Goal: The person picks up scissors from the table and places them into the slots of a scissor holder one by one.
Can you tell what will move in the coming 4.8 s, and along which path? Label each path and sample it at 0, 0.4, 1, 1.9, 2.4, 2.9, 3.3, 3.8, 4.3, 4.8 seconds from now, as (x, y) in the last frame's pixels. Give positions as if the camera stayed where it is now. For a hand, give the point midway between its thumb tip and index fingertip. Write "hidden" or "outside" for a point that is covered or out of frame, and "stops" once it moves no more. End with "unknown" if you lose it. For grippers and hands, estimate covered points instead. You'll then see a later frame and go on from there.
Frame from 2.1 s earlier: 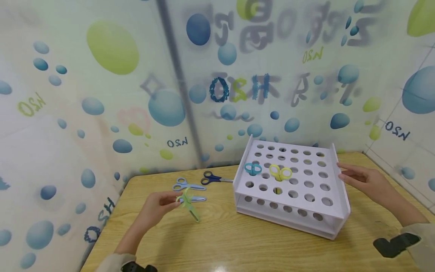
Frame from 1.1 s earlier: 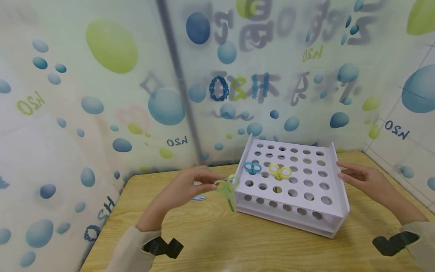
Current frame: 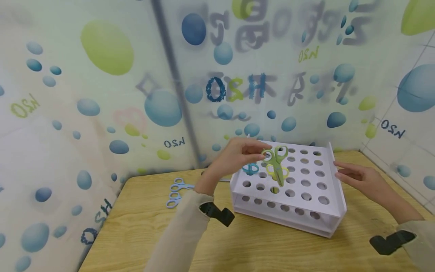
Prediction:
light green scissors: (276, 163) (296, 158) (305, 161) (307, 173) (307, 179) stops
left hand: (265, 153) (286, 147) (299, 151) (301, 164) (300, 170) (301, 171) (297, 165) (280, 153) (247, 148) (206, 153)

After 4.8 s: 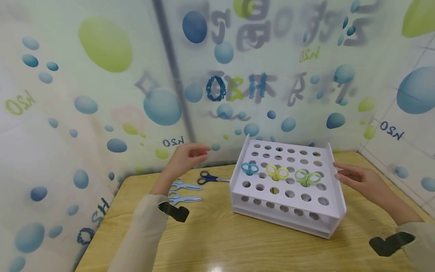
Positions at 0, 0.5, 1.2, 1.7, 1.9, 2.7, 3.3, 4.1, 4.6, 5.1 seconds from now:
left hand: (205, 153) (175, 163) (160, 186) (162, 200) (163, 202) (166, 204) (167, 205) (163, 207) (163, 203) (164, 197)

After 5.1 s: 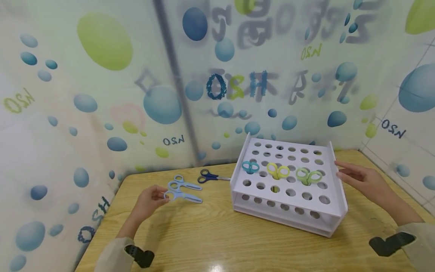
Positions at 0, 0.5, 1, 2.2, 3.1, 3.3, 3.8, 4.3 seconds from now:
light blue scissors: (179, 194) (184, 190) (193, 188) (219, 165) (238, 155) (241, 157) (244, 164) (245, 170)
left hand: (164, 196) (171, 187) (182, 181) (206, 159) (226, 147) (230, 148) (233, 154) (236, 160)

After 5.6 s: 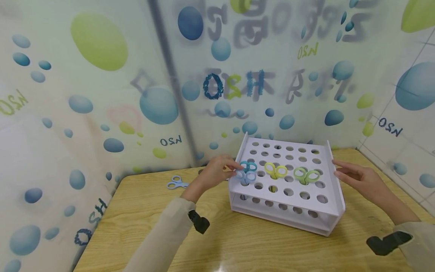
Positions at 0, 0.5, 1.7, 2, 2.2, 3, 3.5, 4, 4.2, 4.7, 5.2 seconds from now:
left hand: (236, 173) (232, 170) (168, 171) (164, 179) (165, 182) (170, 185) stops

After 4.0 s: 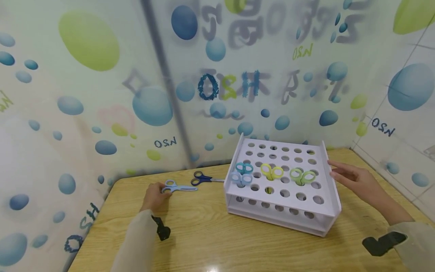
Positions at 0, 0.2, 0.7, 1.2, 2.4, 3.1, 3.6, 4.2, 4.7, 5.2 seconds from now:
light blue scissors: (176, 187) (176, 188) (174, 187) (174, 186) (183, 183) (192, 184) (202, 185) (217, 185) (235, 179) (254, 171)
left hand: (164, 191) (164, 191) (162, 191) (162, 189) (170, 180) (181, 179) (192, 180) (206, 178) (222, 170) (243, 162)

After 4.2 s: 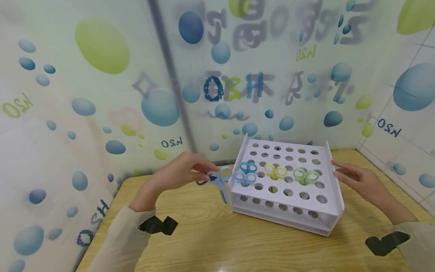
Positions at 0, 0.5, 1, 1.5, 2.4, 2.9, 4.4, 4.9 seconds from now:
light blue scissors: (221, 182) (238, 177) (257, 169) (269, 167) (272, 177) (273, 184) stops
left hand: (211, 176) (226, 168) (247, 160) (258, 158) (264, 171) (266, 178) (246, 162) (221, 160)

